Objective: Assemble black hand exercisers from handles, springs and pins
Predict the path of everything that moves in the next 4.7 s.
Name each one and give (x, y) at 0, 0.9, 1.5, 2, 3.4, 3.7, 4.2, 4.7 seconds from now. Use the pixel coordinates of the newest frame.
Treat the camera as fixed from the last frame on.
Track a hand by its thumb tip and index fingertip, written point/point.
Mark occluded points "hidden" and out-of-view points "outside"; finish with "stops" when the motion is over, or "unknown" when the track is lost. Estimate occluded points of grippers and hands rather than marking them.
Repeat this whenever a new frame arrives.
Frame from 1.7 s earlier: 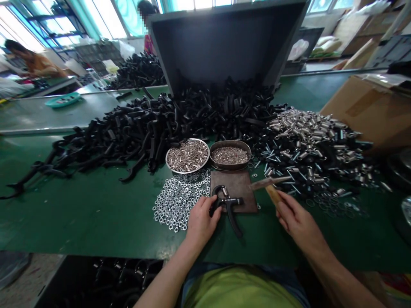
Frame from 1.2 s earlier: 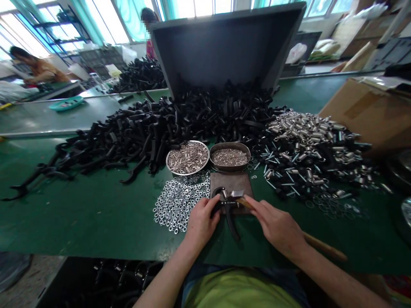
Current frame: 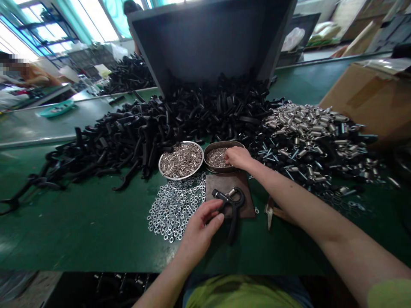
wooden-handled hammer: (286, 217) (286, 217) (286, 217) (286, 217) (265, 206) (269, 198) (286, 210) (276, 218)
left hand: (223, 215)/(224, 203) (222, 158)/(222, 158) (221, 187)/(219, 187) (233, 203)/(230, 202) (233, 202)/(230, 202) (233, 203)/(230, 201) (227, 212)/(223, 203) (223, 211)/(225, 204)
right hand: (226, 163)/(227, 161) (238, 188)/(237, 190) (238, 187)/(236, 191) (236, 189)/(234, 187) (258, 198)/(249, 187) (270, 195)/(260, 183) (279, 216)/(265, 196) (266, 212)/(251, 195)

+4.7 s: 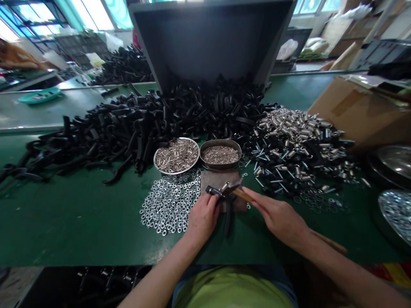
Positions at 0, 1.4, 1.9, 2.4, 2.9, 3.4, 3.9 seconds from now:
wooden-handled hammer: (266, 208) (321, 230) stops
black hand exerciser: (225, 202) hidden (101, 216) stops
black handle with socket: hidden hidden (232, 155) (159, 194) (191, 186) (196, 190) (188, 188)
steel coil spring: hidden hidden hidden hidden (258, 172) (242, 200) (236, 206)
right hand: (257, 204)/(244, 188) (250, 124)/(245, 116) (247, 159)/(239, 155) (262, 175)/(254, 175) (254, 173)/(252, 168) (240, 189)/(241, 194) (235, 199)/(236, 202)

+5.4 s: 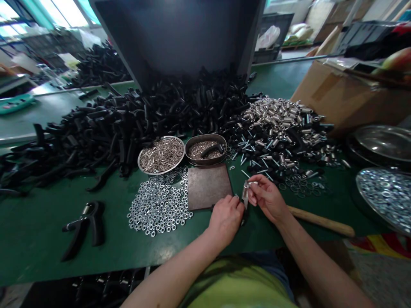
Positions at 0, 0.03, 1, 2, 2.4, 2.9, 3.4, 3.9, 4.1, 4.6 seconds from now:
black handle with socket: (241, 219) (241, 219) (195, 218) (214, 218) (204, 231) (215, 222) (214, 212) (202, 217) (199, 217) (200, 212)
steel coil spring: (249, 185) (249, 185) (221, 215) (224, 207) (213, 204) (219, 195) (221, 196) (203, 190) (192, 192) (193, 189)
adjusting screw with black knob: hidden hidden hidden hidden hidden hidden hidden hidden (245, 162) (207, 202)
left hand: (240, 210)/(240, 211) (240, 211)/(240, 212) (216, 216)/(213, 210) (234, 226)/(230, 216) (217, 219)/(216, 220) (215, 198)/(225, 212) (223, 210)/(222, 216) (191, 192)/(208, 204) (194, 193)/(199, 204) (198, 195)/(202, 204)
right hand: (250, 184)/(251, 183) (250, 184)/(251, 183) (218, 218)/(220, 214) (220, 210)/(217, 208) (261, 190)/(260, 192) (251, 196)/(249, 198) (222, 207)/(217, 210) (246, 167)/(247, 167) (246, 166)/(242, 164) (212, 203)/(205, 202)

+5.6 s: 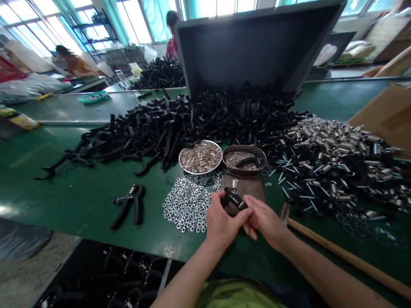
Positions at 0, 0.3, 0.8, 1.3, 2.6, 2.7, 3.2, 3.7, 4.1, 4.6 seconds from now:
wooden-handled hammer: (337, 251) (337, 251) (337, 251) (337, 251) (337, 251) (337, 251) (337, 251) (337, 251) (342, 247) (306, 227)
black handle with socket: (234, 204) (238, 206) (238, 208) (238, 208) (227, 207) (230, 209) (236, 211) (244, 211) stops
steel coil spring: (234, 185) (241, 194) (243, 195) hidden (239, 186) (231, 186) (241, 187) (251, 195) (250, 199) (249, 201)
adjusting screw with black knob: (243, 206) (240, 215) (241, 216) (240, 216) (224, 195) (222, 194) (231, 202) (239, 211) (246, 218) (245, 218)
left hand: (246, 209)/(226, 195) (245, 218)/(233, 202) (245, 221)/(236, 201) (243, 220)/(236, 202) (226, 190)/(229, 192) (221, 189)/(230, 195) (233, 195)/(239, 195) (249, 222)/(246, 200) (246, 223)/(241, 203) (246, 223)/(240, 202)
right hand: (242, 194)/(243, 206) (218, 163)/(216, 166) (210, 157)/(206, 158) (238, 193)/(240, 198) (244, 170)/(244, 170) (247, 183)/(248, 183) (246, 195)/(247, 195) (259, 204)/(253, 200) (314, 236)/(318, 236) (286, 214)/(272, 201)

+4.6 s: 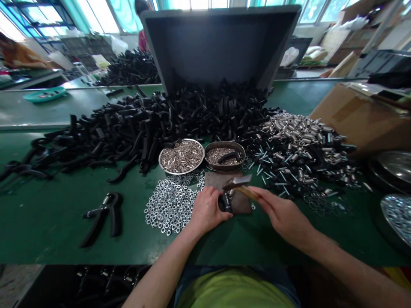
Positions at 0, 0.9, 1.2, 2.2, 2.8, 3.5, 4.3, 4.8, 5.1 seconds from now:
wooden-handled hammer: (276, 210) (312, 223) stops
black handle with socket: (225, 203) (241, 212) (246, 218) (244, 230) (237, 236) (236, 246) (231, 225) stops
black hooked handle: hidden hidden (142, 155) (213, 212) (217, 213) (215, 224) (212, 218) stops
steel coil spring: (231, 194) (245, 188) (243, 192) (238, 194) (230, 197) (229, 208) (222, 197) stops
adjusting screw with black knob: (229, 210) (254, 212) (252, 207) (265, 212) (255, 220) (245, 213) (237, 208) stops
left hand: (230, 215)/(224, 196) (247, 222)/(237, 200) (163, 156)/(162, 150) (230, 221)/(223, 201) (241, 222)/(226, 198) (236, 234)/(217, 199) (182, 165)/(181, 163) (175, 154)/(175, 155) (201, 189)/(202, 191)
right hand: (262, 201)/(250, 191) (246, 205)/(240, 192) (240, 202)/(237, 198) (245, 201)/(240, 204) (239, 217)/(233, 210) (224, 214)/(228, 219) (195, 160)/(196, 162) (194, 154)/(193, 154) (218, 178)/(215, 182)

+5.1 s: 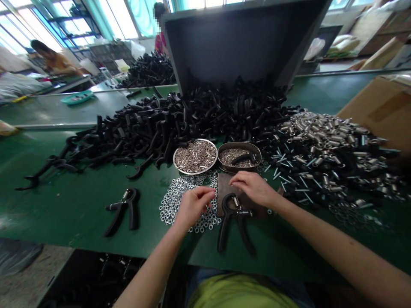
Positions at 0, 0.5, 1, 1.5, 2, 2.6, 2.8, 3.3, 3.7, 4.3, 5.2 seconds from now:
wooden-handled hammer: (347, 240) (347, 240) (332, 235) (299, 211) (295, 230) (326, 241) (350, 249) (332, 222) stops
black handle with socket: (245, 231) (247, 231) (246, 226) (246, 225) (245, 226) (243, 219) (228, 192) (231, 204) (230, 214) (230, 214) (230, 206)
black handle with socket: (243, 158) (243, 158) (243, 158) (243, 158) (243, 158) (243, 158) (243, 158) (241, 158) (265, 138) hidden hidden
black hooked handle: (225, 221) (226, 226) (226, 220) (227, 212) (227, 210) (224, 206) (232, 217) (250, 217) stops
steel coil spring: (236, 201) (235, 199) (235, 198) (235, 198) (234, 198) (233, 194) (235, 194) (243, 195) stops
adjusting screw with black knob: (253, 213) (253, 210) (253, 208) (253, 207) (251, 208) (250, 201) (209, 197) (227, 197) (228, 197) (228, 197) hidden
left hand: (215, 192)/(216, 193) (232, 205)/(233, 209) (233, 204)/(233, 208) (235, 211)/(235, 210) (228, 215)/(228, 201) (230, 211)/(234, 203) (238, 207)/(236, 201) (249, 224)/(243, 207) (232, 166)/(235, 164) (234, 160)/(233, 159) (248, 203)/(244, 204)
right hand: (233, 181)/(229, 185) (230, 195)/(227, 194) (283, 210)/(284, 203) (283, 203)/(271, 194) (294, 223)/(282, 216) (299, 228)/(290, 211) (303, 221)/(299, 211) (247, 154)/(244, 155) (271, 142)/(270, 138) (245, 159)/(244, 159) (252, 161)/(251, 159)

